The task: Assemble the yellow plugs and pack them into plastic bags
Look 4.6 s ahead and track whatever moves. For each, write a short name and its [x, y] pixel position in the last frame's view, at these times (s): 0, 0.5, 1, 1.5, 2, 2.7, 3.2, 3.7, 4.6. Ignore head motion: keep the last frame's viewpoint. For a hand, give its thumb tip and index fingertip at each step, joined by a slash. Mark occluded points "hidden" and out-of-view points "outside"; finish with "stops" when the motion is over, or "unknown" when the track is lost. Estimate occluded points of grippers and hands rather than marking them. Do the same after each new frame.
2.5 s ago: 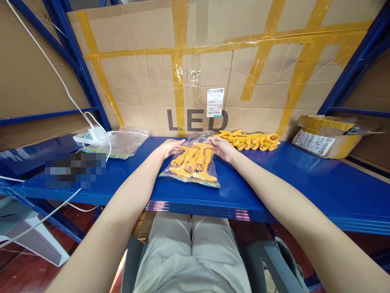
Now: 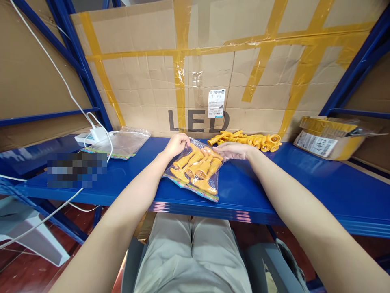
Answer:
clear plastic bag full of yellow plugs: [196, 168] [195, 169] [195, 164] [245, 111] [324, 124] [293, 131] [292, 141] [286, 146] [290, 148]
left hand: [183, 142]/[189, 147] [184, 141]/[190, 145] [183, 138]/[190, 141] [169, 137]/[175, 136] [176, 141]/[181, 140] [178, 142]/[183, 141] [178, 142]/[183, 141] [178, 142]/[183, 141] [182, 146]/[185, 147]

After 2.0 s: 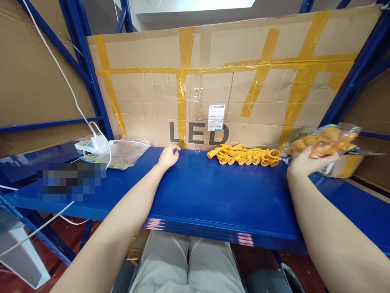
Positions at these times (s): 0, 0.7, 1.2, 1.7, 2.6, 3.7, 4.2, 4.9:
clear plastic bag full of yellow plugs: [322, 142] [292, 147] [292, 157] [286, 162] [290, 164] stops
clear plastic bag with colorful edge: [124, 152] [124, 152] [124, 152] [124, 152] [124, 152] [126, 154] [142, 157] [177, 158]
left hand: [176, 152]/[180, 151] [178, 153]/[182, 152] [178, 153]/[182, 152] [178, 153]/[183, 153] [181, 158]/[185, 158] [163, 157]/[160, 154] [179, 163]/[172, 160] [180, 157]/[178, 160]
right hand: [305, 154]/[330, 146] [282, 157]/[297, 152] [286, 159]/[301, 162] [277, 159]/[290, 151] [284, 152]/[285, 148] [217, 163]/[210, 159] [217, 164]/[208, 157] [216, 163]/[204, 157]

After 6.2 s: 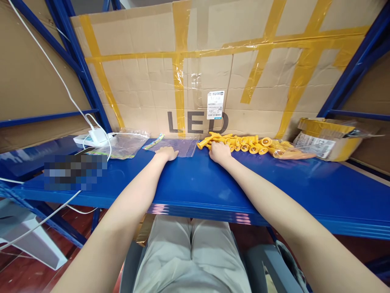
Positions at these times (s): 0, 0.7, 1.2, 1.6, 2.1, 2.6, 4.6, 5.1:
clear plastic bag with colorful edge: [172, 146] [172, 146] [172, 146] [172, 146] [171, 146] [168, 147] [175, 153] [184, 151]
yellow plug: [214, 137] [211, 137] [216, 131] [202, 136] [203, 132] [195, 144] [188, 157] [190, 148]
yellow plug: [204, 142] [201, 145] [203, 152] [199, 151] [204, 146] [206, 147] [202, 144] [202, 144]
left hand: [179, 151]/[171, 150] [179, 151]/[172, 150] [179, 151]/[173, 150] [175, 151]/[174, 150] [190, 151]/[181, 150] [180, 153]/[179, 152] [165, 144]/[156, 142] [171, 142]/[172, 142]
right hand: [212, 150]/[212, 146] [215, 140]/[217, 141] [216, 135]/[217, 135] [204, 142]/[203, 141] [205, 139]/[206, 138] [200, 149]/[202, 146] [195, 161]/[197, 159] [197, 153]/[199, 153]

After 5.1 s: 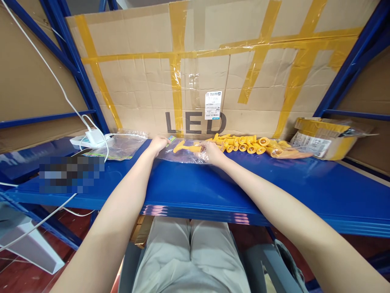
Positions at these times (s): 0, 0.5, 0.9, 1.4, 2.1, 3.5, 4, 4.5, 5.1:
clear plastic bag with colorful edge: [182, 151] [184, 155] [183, 154] [178, 153] [180, 153] [187, 159] stops
yellow plug: [188, 148] [179, 156] [176, 157] [169, 158] [170, 158] [177, 162] stops
yellow plug: [200, 144] [200, 144] [200, 144] [200, 144] [204, 150] [198, 154] [196, 155] [192, 152] [188, 151]
left hand: [169, 143]/[170, 142] [172, 149]/[174, 148] [173, 149]/[174, 147] [163, 153]/[164, 146] [170, 149]/[167, 144] [183, 151]/[180, 146] [183, 148]/[180, 146] unknown
right hand: [195, 154]/[197, 153] [189, 160]/[188, 156] [189, 162]/[185, 154] [202, 152]/[195, 150] [211, 151]/[209, 153] [201, 155]/[201, 157] [201, 157]/[207, 160] [195, 158]/[197, 155] [195, 157]/[193, 150]

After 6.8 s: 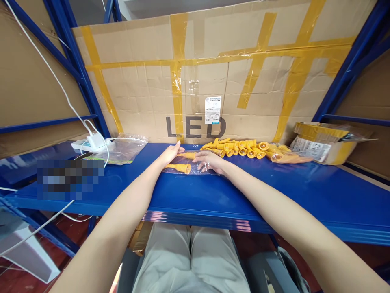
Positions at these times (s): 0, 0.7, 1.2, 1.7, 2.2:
clear plastic bag with colorful edge: [186, 162] [184, 158] [179, 157] stops
yellow plug: [179, 168] [174, 165] [170, 163] stops
yellow plug: [186, 155] [180, 154] [175, 152] stops
left hand: [181, 140]/[186, 150] [181, 149]/[181, 149] [176, 147]/[176, 148] stops
right hand: [193, 161]/[193, 156] [210, 147]/[206, 143] [215, 153]/[212, 150] [214, 153]/[213, 149] [214, 142]/[221, 141]

